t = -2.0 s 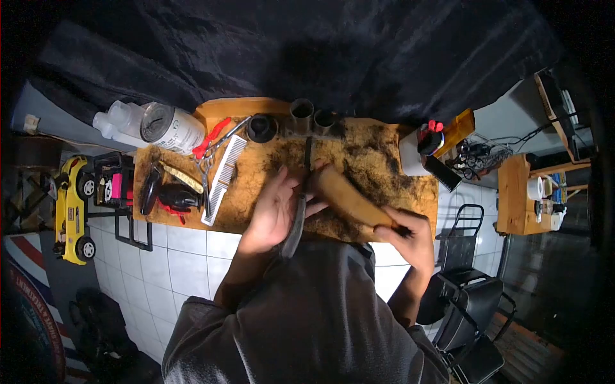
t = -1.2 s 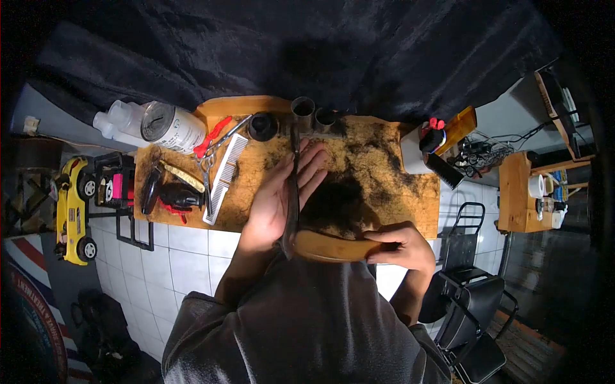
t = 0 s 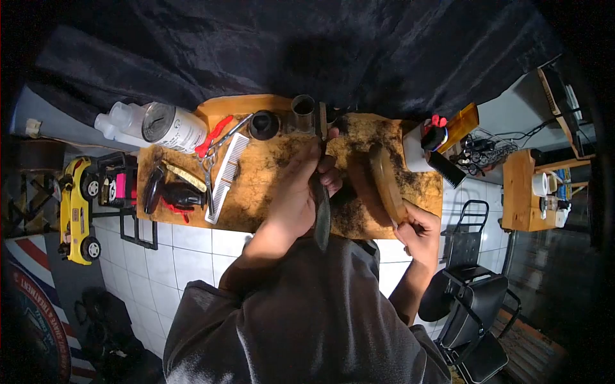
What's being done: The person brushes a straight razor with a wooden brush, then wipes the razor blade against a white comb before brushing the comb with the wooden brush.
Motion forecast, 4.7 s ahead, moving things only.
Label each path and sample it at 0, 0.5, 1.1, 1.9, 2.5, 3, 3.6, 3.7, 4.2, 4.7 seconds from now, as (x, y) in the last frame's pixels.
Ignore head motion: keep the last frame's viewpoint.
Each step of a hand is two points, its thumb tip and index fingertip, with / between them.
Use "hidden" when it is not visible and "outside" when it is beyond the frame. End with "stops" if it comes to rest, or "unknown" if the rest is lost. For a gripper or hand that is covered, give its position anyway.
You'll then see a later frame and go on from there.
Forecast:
wooden bristle brush: (387, 190) (403, 173) (350, 169) (364, 163) (387, 164) (381, 164) (351, 207) (347, 201) (338, 213) (353, 202)
black straight razor: (320, 180) (319, 157) (309, 163) (304, 160) (297, 161) (327, 179) (344, 164) (344, 165) (339, 165) (338, 159)
left hand: (312, 148)/(331, 140) (309, 158)/(305, 146) (311, 167)/(315, 157) (293, 167)/(299, 162) (277, 160)/(283, 154) (311, 176)/(328, 168) (324, 194)/(334, 187) (322, 196)/(334, 185) (315, 194)/(327, 182) (317, 189)/(330, 186)
right hand: (393, 229)/(396, 206) (397, 213)/(403, 189) (351, 217)/(365, 190) (367, 200)/(382, 179) (380, 202)/(396, 183) (366, 205)/(386, 183) (364, 230)/(377, 204) (364, 231)/(379, 201) (360, 236)/(371, 210) (369, 230)/(379, 206)

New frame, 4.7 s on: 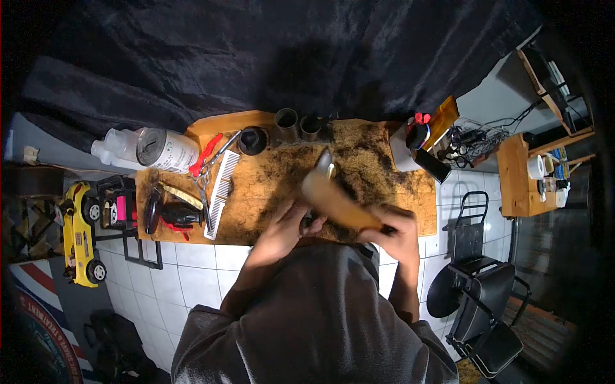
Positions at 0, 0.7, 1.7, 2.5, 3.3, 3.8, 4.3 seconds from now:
wooden bristle brush: (342, 207) (339, 204) (453, 233) (479, 203) (468, 195) (468, 197) (465, 203)
black straight razor: (324, 167) (331, 174) (370, 207) (465, 171) (456, 149) (458, 148) hidden
left hand: (306, 199)/(319, 195) (303, 206)/(313, 193) (358, 226)/(369, 206) (449, 190)/(452, 158) (447, 157)/(450, 140) (449, 149)/(456, 135) (437, 174)/(443, 163)
right hand: (361, 234)/(368, 209) (360, 230)/(370, 206) (421, 224)/(419, 229) (447, 196)/(448, 194) (438, 189)/(442, 193) (436, 193)/(440, 196) (428, 203)/(429, 208)

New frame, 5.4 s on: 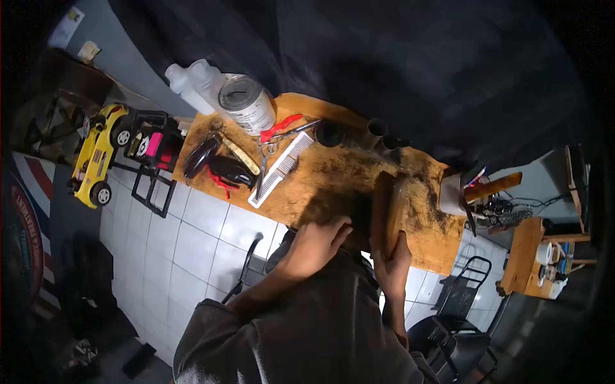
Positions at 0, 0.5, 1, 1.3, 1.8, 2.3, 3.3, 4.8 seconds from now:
wooden bristle brush: (390, 221) (351, 172) (351, 170) (363, 173) (330, 231) (351, 214) (427, 216) (426, 218)
white comb: (280, 169) (292, 156) (300, 161) (304, 169) (322, 186) (348, 197) (354, 223) (363, 222)
left hand: (347, 231)/(346, 224) (285, 172)/(279, 153) (282, 162)/(280, 156) (294, 167)/(293, 158) (318, 166)/(326, 163) (339, 170)/(369, 195) (367, 203)/(377, 224) (380, 207)/(382, 226)
right hand: (377, 246)/(389, 237) (352, 208)/(362, 196) (348, 205)/(359, 185) (354, 203)/(361, 197) (342, 258)/(351, 233) (355, 247)/(371, 226) (422, 240)/(435, 232) (421, 247)/(428, 238)

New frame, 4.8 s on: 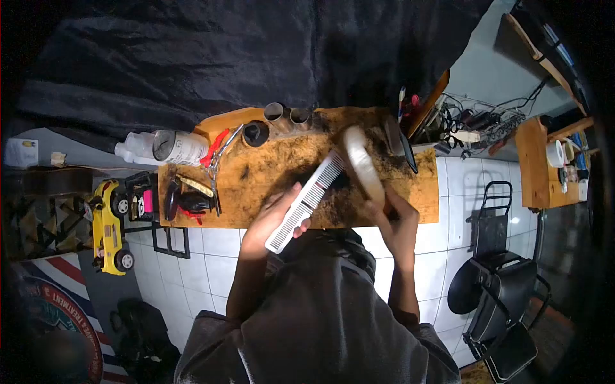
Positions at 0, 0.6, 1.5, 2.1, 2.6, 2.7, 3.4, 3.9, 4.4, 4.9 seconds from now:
wooden bristle brush: (365, 173) (330, 212) (307, 167) (312, 178) (294, 166) (239, 195) (296, 169) (272, 179) (265, 185) (263, 184)
white comb: (307, 202) (297, 206) (247, 186) (251, 192) (258, 175) (259, 166) (257, 166) (248, 170) (248, 174) (243, 175)
left hand: (297, 185)/(313, 201) (293, 184)/(308, 197) (238, 183)/(251, 168) (212, 183)/(232, 182) (226, 184)/(245, 181) (221, 184)/(241, 178) (229, 182)/(239, 172) (221, 181)/(233, 174) (220, 185)/(230, 180) (219, 187)/(227, 180)
right hand: (368, 206)/(379, 192) (350, 238)/(358, 213) (297, 203)/(316, 182) (289, 207)/(307, 193) (286, 205)/(302, 189) (256, 219)/(267, 203) (297, 198)/(315, 183) (275, 209)/(292, 190) (270, 213)/(288, 192) (267, 215)/(282, 196)

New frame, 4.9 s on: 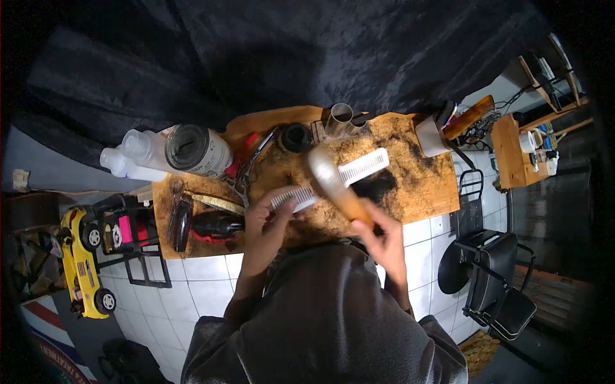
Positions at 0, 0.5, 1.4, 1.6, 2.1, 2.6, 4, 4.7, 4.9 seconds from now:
wooden bristle brush: (339, 191) (339, 188) (366, 176) (330, 234) (331, 224) (322, 234) (402, 164) (360, 186) (321, 231)
white comb: (325, 182) (323, 184) (311, 186) (309, 188) (319, 194) (317, 191) (328, 205) (318, 197) (321, 192)
left hand: (293, 199)/(297, 190) (291, 196)/(296, 188) (311, 188)/(327, 180) (285, 181)/(315, 193) (295, 192)/(318, 201) (301, 186)/(319, 194) (316, 202)/(328, 189) (310, 189)/(332, 188) (299, 184)/(332, 180)
right hand: (354, 224)/(361, 202) (357, 219)/(364, 198) (358, 217)/(369, 194) (352, 256)/(354, 228) (352, 249)/(356, 220) (346, 254)/(351, 224) (398, 199)/(408, 186) (369, 220)/(379, 201) (347, 251)/(350, 224)

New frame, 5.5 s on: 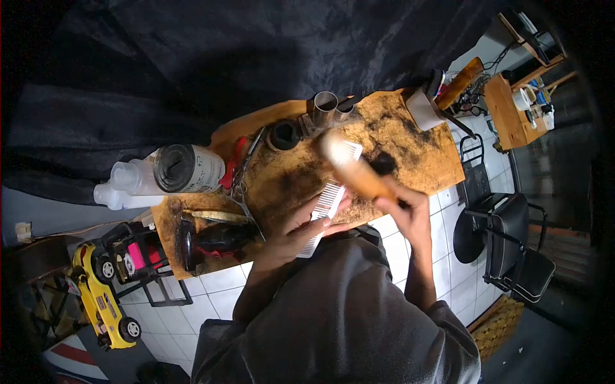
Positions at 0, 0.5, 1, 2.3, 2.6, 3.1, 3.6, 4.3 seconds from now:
wooden bristle brush: (359, 175) (336, 194) (334, 212) (356, 161) (349, 177) (366, 179) (388, 186) (428, 126)
white comb: (330, 200) (329, 206) (334, 205) (262, 197) (285, 211) (294, 212) (315, 207) (381, 164)
left hand: (330, 218)/(340, 189) (331, 228)/(342, 213) (329, 231)/(341, 220) (274, 199)/(276, 188) (305, 207)/(314, 196) (313, 211)/(322, 203) (339, 208)/(343, 199) (393, 163)/(397, 158)
right hand: (375, 202)/(381, 180) (362, 219)/(366, 194) (363, 231)/(361, 206) (376, 203)/(376, 175) (369, 222)/(373, 189) (382, 224)/(388, 193) (398, 232)/(406, 198) (449, 169)/(442, 143)

